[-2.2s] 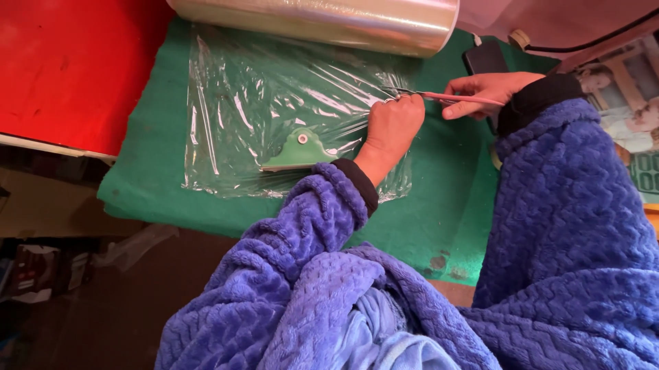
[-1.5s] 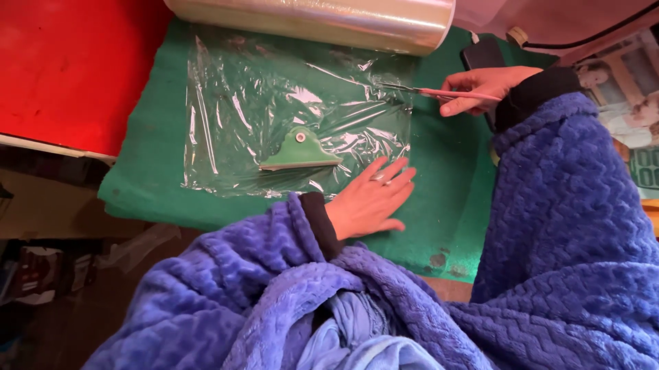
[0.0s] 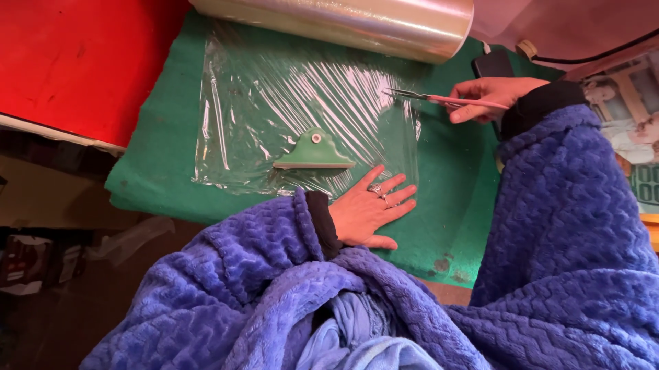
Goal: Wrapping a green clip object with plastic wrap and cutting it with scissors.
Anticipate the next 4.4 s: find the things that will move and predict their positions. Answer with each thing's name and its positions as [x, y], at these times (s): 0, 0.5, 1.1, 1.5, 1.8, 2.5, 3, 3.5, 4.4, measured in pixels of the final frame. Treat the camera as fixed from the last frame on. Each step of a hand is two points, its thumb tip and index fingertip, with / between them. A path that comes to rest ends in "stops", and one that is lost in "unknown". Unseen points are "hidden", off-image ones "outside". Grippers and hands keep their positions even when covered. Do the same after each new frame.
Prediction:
pink-handled scissors: [443, 100] [440, 97] [425, 93] [419, 92] [415, 89] [374, 77] [315, 69] [242, 63] [291, 56]
clear plastic wrap sheet: [309, 128] [309, 128] [308, 128] [309, 128] [309, 127] [302, 128] [297, 131] [289, 132] [298, 124]
right hand: [450, 119]/[452, 118] [448, 120]/[448, 117] [432, 113]/[434, 112] [427, 112]/[432, 111] [422, 111]/[425, 107] [381, 99]/[386, 94] [321, 91]/[335, 86] [241, 85]/[264, 79] [285, 93]/[318, 53]

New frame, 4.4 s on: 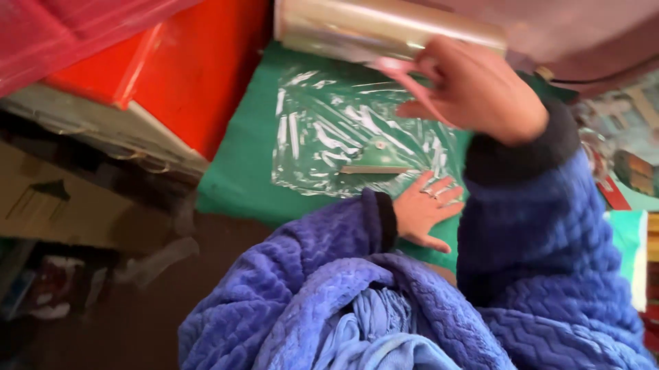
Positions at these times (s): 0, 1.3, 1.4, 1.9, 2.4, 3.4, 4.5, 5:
pink-handled scissors: [399, 72] [521, 202] stops
clear plastic wrap sheet: [360, 137] [389, 118] [389, 118] [389, 118] [389, 118] [389, 118] [381, 140] [388, 143]
left hand: [443, 252]/[452, 208] [484, 216]/[506, 168] [502, 177]/[514, 143] [508, 76]/[507, 72] [496, 74]/[494, 75] [535, 105]/[550, 75] [332, 216]/[320, 177] [330, 217]/[316, 178]
right hand: [396, 100]/[425, 70] [513, 187]/[541, 154] [508, 160]/[537, 128] [497, 112]/[534, 98] [508, 113]/[535, 95] [500, 111]/[529, 81] [438, 229]/[438, 190] [454, 219]/[455, 182]

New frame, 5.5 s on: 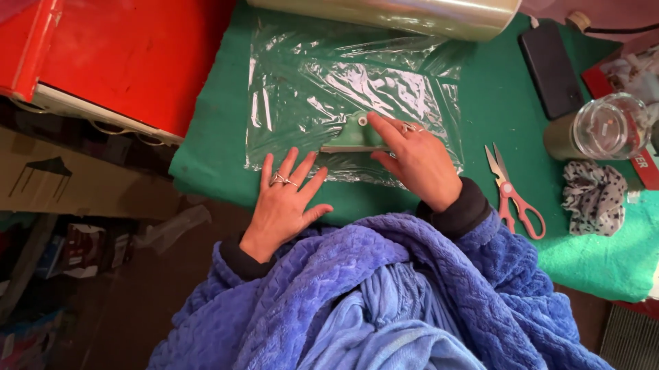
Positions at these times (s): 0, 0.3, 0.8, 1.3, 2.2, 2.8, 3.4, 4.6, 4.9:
left hand: [330, 209]/[323, 171] [332, 211]/[324, 171] [332, 214]/[324, 172] [331, 217]/[324, 175] [337, 163]/[307, 104] [332, 154]/[295, 93] [356, 157]/[358, 130] [344, 151]/[346, 123] [343, 157]/[344, 133]
right hand: [378, 157]/[370, 116] [378, 152]/[375, 119] [381, 143]/[386, 121] [379, 143]/[381, 115] [388, 162]/[411, 105] [439, 142]/[454, 93] [397, 87]/[391, 60] [405, 88]/[403, 59] [409, 127]/[406, 102]

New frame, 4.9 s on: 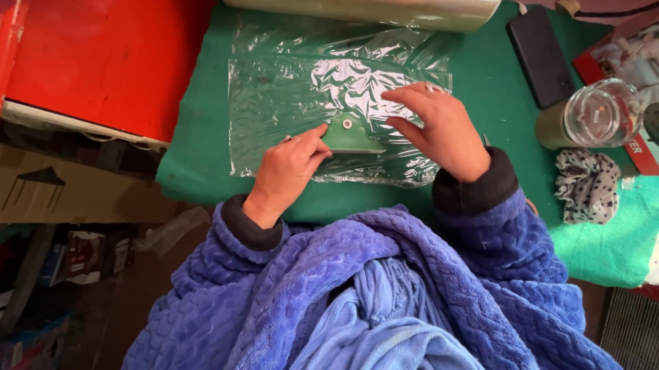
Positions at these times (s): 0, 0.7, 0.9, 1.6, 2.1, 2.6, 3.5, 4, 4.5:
left hand: [327, 154]/[325, 130] [298, 190]/[302, 176] [299, 183]/[300, 175] [300, 159]/[299, 160] [305, 162]/[302, 163] [307, 164]/[305, 162] [306, 166]/[305, 164] stops
right hand: [389, 122]/[385, 96] [376, 193]/[375, 178] [375, 185]/[374, 175] [379, 175]/[380, 167] [371, 171]/[372, 165] [365, 179]/[372, 163] [378, 170]/[376, 162] stops

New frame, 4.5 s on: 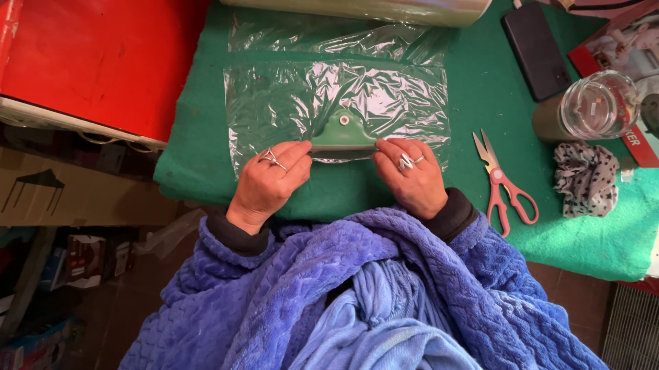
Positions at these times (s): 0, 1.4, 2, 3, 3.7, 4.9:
left hand: [304, 165]/[304, 161] [310, 149]/[302, 146] [311, 144]/[315, 130] [311, 148]/[322, 142] [298, 134]/[307, 123] [245, 139]/[244, 140]
right hand: [380, 165]/[376, 153] [383, 149]/[384, 144] [383, 145]/[384, 142] [356, 193]/[332, 158] [357, 177]/[329, 151] [358, 182]/[333, 155]

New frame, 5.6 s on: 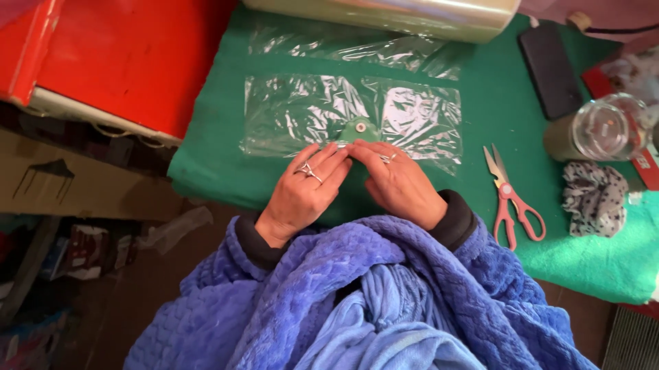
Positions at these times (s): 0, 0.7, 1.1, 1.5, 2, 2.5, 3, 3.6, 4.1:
green bulldog clip: [359, 134] [352, 141] stops
clear plastic wrap sheet: [352, 118] [348, 127] [345, 127] [346, 125] [348, 124] [346, 124] [337, 126] [337, 126] [330, 135]
right hand: [372, 180]/[351, 148] [407, 164]/[425, 114] [416, 163]/[428, 117] [432, 158]/[444, 121] [477, 139]/[488, 121] [401, 166]/[387, 129] [361, 99]/[352, 53] [361, 100]/[349, 54] [362, 137]/[350, 99]

